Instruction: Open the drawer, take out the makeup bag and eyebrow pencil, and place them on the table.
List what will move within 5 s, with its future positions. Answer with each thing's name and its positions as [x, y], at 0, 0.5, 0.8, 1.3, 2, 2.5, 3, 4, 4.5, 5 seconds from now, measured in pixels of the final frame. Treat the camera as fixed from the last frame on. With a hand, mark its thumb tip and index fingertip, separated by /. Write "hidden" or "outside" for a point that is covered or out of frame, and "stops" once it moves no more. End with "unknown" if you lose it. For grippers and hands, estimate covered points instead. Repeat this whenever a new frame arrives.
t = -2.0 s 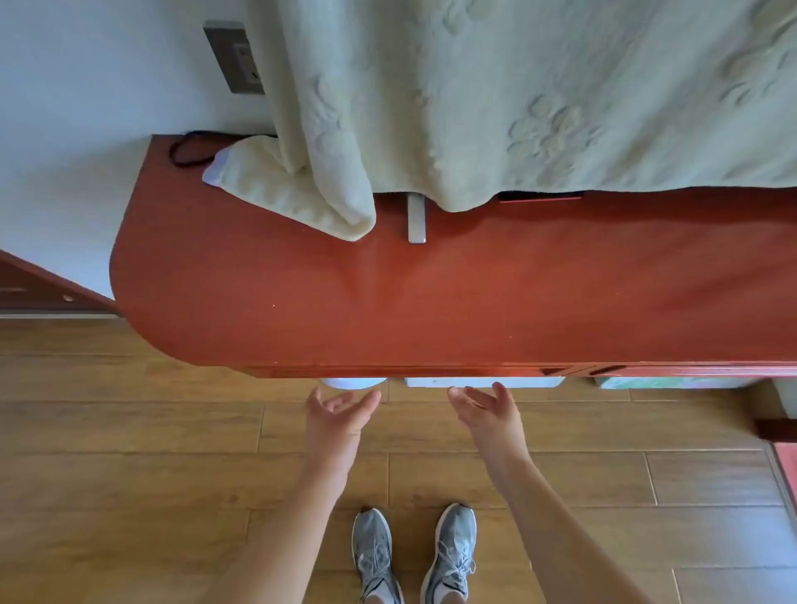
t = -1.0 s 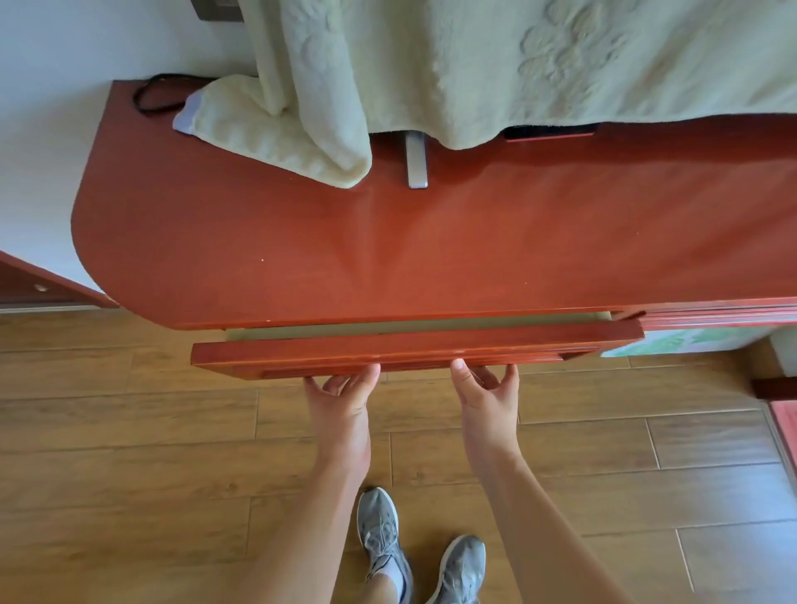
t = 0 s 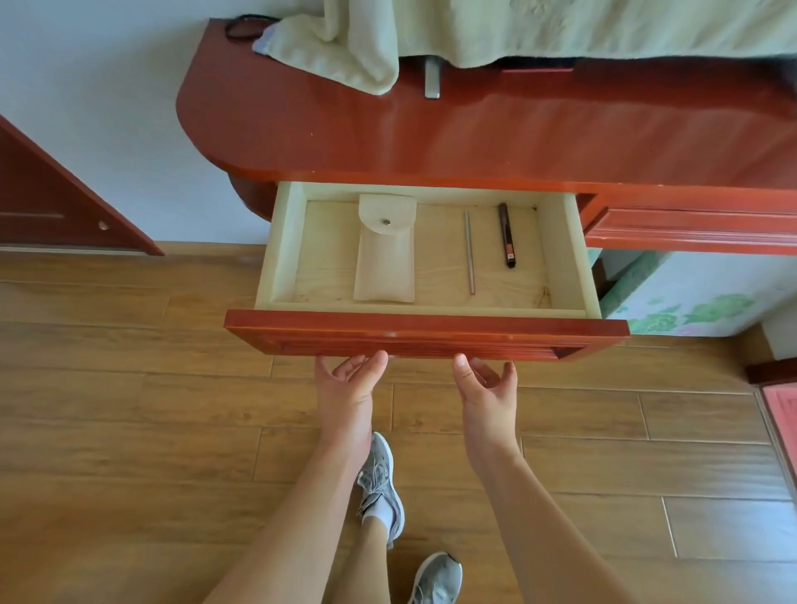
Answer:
cream makeup bag: [386, 248] [386, 248] [386, 248] [386, 248] [386, 248] [386, 248] [387, 251] [410, 248] [408, 154] [393, 121]
thin pale pink eyebrow pencil: [470, 253] [470, 253] [470, 253] [470, 253] [470, 253] [470, 253] [471, 249] [493, 232] [506, 155] [480, 106]
left hand: [387, 354]/[322, 349] [370, 360]/[335, 333] [393, 331]/[374, 294] [391, 346]/[364, 298] [380, 296]/[357, 263] [383, 255]/[365, 249] [385, 258]/[369, 244] [402, 237]/[396, 233] [398, 149]/[390, 135] [386, 116]/[380, 111]
right hand: [455, 358]/[502, 354] [475, 374]/[536, 339] [472, 342]/[499, 298] [469, 351]/[503, 303] [457, 301]/[486, 273] [478, 270]/[497, 263] [472, 271]/[472, 267] [499, 262]/[490, 246] [518, 187]/[509, 194] [489, 138]/[495, 136]

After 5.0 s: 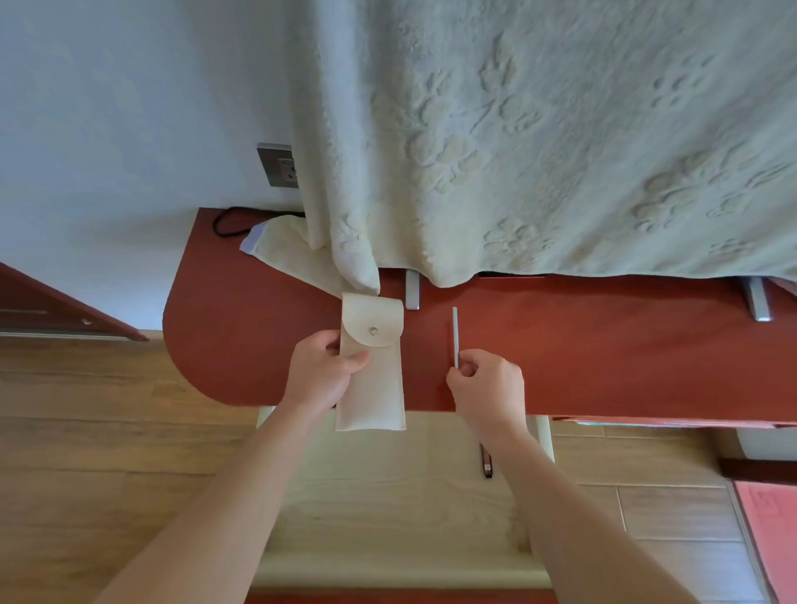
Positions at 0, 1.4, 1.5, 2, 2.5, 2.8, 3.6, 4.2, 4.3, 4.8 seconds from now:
black eyebrow pencil: [486, 458] [486, 458] [486, 458] [483, 434] [487, 456] [504, 484] [496, 370] stops
left hand: [366, 354]/[361, 345] [450, 514]/[426, 450] [464, 555]/[446, 482] outside/[441, 560] outside/[439, 569] stops
right hand: [464, 376]/[469, 387] [483, 439]/[487, 430] [484, 451]/[496, 444] [477, 455]/[484, 439] [492, 480]/[490, 478] [510, 514]/[504, 507] [496, 393]/[497, 378] [494, 378]/[500, 368] [494, 382]/[500, 375] [480, 546]/[489, 511]

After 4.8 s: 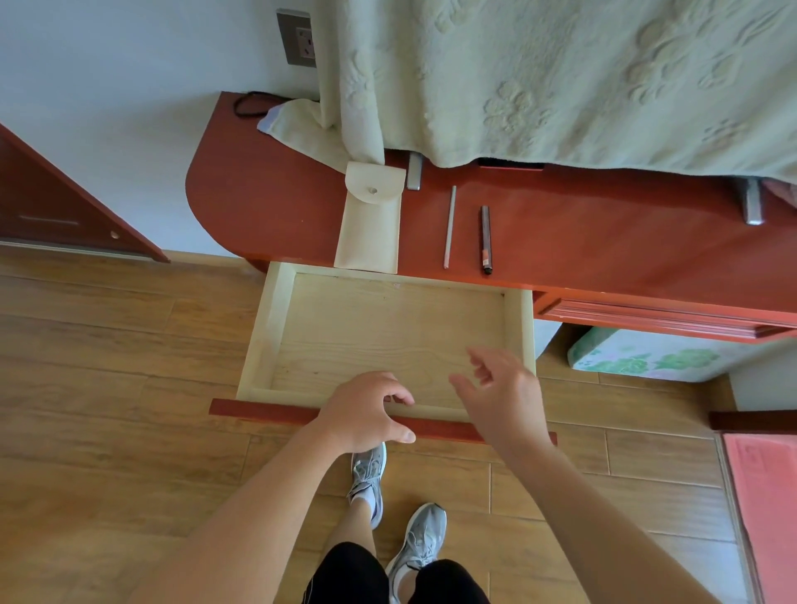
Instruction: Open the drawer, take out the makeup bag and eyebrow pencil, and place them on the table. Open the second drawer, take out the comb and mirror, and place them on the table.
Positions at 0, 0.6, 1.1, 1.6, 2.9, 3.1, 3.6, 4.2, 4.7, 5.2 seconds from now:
red-fronted wooden drawer: [391, 351] [394, 355] [396, 346] [397, 327] [400, 296] [404, 295] [406, 296] [429, 298] stops
left hand: [417, 436]/[415, 404] [357, 431]/[357, 406] [353, 408]/[350, 372] [359, 369]/[305, 268] [338, 279]/[327, 250] [337, 275]/[326, 250] [338, 277]/[326, 252] [345, 292]/[330, 243] [395, 216]/[378, 165] [571, 187]/[564, 141]
right hand: [454, 376]/[466, 351] [453, 442]/[459, 421] [455, 423]/[468, 392] [453, 379]/[508, 297] [478, 297]/[513, 270] [480, 287]/[512, 268] [480, 285]/[512, 268] [483, 302]/[511, 261] [502, 240]/[537, 200] [718, 257]/[739, 220]

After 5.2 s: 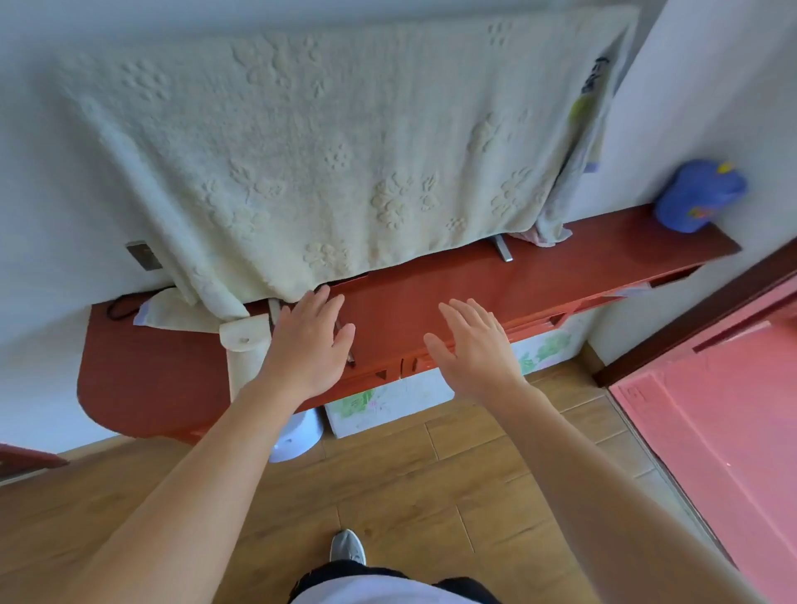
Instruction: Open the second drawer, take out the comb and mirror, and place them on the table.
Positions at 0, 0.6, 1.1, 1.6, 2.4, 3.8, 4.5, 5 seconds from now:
red-fronted wooden drawer: [517, 331] [517, 331] [517, 331] [517, 331] [517, 331] [485, 348] [496, 356] [512, 372]
left hand: [346, 319]/[338, 290] [597, 294]/[585, 267] [657, 265]/[638, 244] [546, 268]/[518, 247] [527, 303]/[488, 280] [463, 353]/[436, 354] [475, 382]/[439, 386] [500, 428]/[456, 438]
right hand: [430, 331]/[442, 301] [677, 336]/[689, 309] [737, 288]/[743, 264] [607, 274]/[599, 249] [554, 289]/[543, 264] [512, 337]/[517, 338] [526, 363]/[531, 362] [554, 408]/[558, 404]

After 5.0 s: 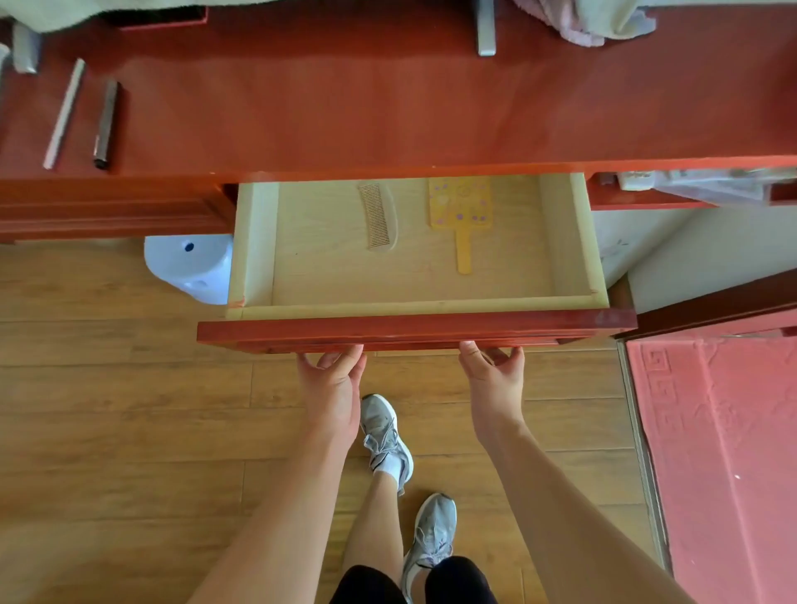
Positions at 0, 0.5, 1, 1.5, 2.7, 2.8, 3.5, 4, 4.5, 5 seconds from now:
red-fronted wooden drawer: [417, 265] [416, 286] stops
cream comb: [377, 214] [377, 214] [377, 214] [377, 214] [377, 232] [377, 234] [377, 228] [380, 238] [377, 252] [372, 197]
yellow hand mirror: [461, 212] [461, 212] [461, 212] [461, 212] [462, 228] [463, 229] [458, 226] [460, 227] [469, 227] [483, 156]
left hand: [361, 343]/[307, 336] [362, 385]/[307, 375] [361, 388]/[296, 382] [352, 370]/[312, 342] [396, 250]/[368, 234] [394, 252]/[365, 233] [384, 259]/[379, 256] [381, 255]/[386, 258] [370, 264]/[381, 264] [363, 220]/[374, 216]
right hand: [461, 341]/[482, 338] [466, 382]/[487, 377] [479, 399]/[541, 374] [491, 389]/[546, 345] [453, 269]/[474, 264] [456, 271]/[475, 266] [463, 271]/[469, 276] [465, 266]/[476, 277] [471, 276]/[480, 289] [484, 219]/[493, 235]

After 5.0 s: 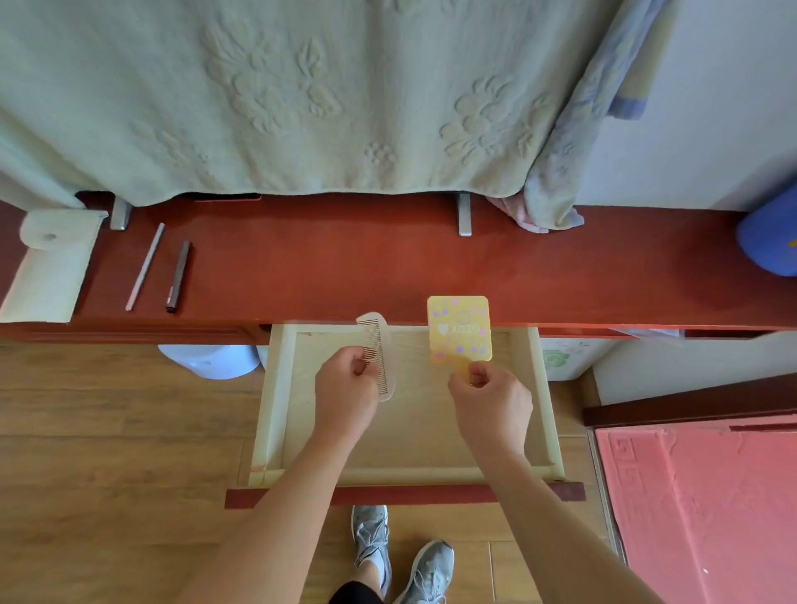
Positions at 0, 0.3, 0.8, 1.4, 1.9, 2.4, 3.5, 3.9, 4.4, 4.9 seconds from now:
red-fronted wooden drawer: [406, 415] [406, 415] [406, 415] [406, 415] [406, 415] [406, 415] [406, 415] [408, 409] [407, 379] [406, 356]
cream comb: [379, 355] [377, 305] [384, 274] stops
yellow hand mirror: [460, 336] [447, 290] [435, 258] stops
left hand: [370, 367]/[380, 368] [372, 312]/[380, 303] [378, 276]/[373, 266] [383, 271]/[371, 259] [384, 275]/[373, 261] [382, 273]/[375, 257] [392, 491]/[383, 466] [366, 500]/[359, 479] [370, 424]/[335, 350] [371, 356]/[337, 299]
right hand: [460, 375]/[467, 385] [446, 322]/[454, 334] [436, 286]/[444, 300] [434, 281]/[441, 292] [430, 283]/[442, 291] [427, 281]/[440, 286] [452, 489]/[464, 460] [464, 499]/[466, 481] [458, 422]/[488, 355] [454, 354]/[482, 305]

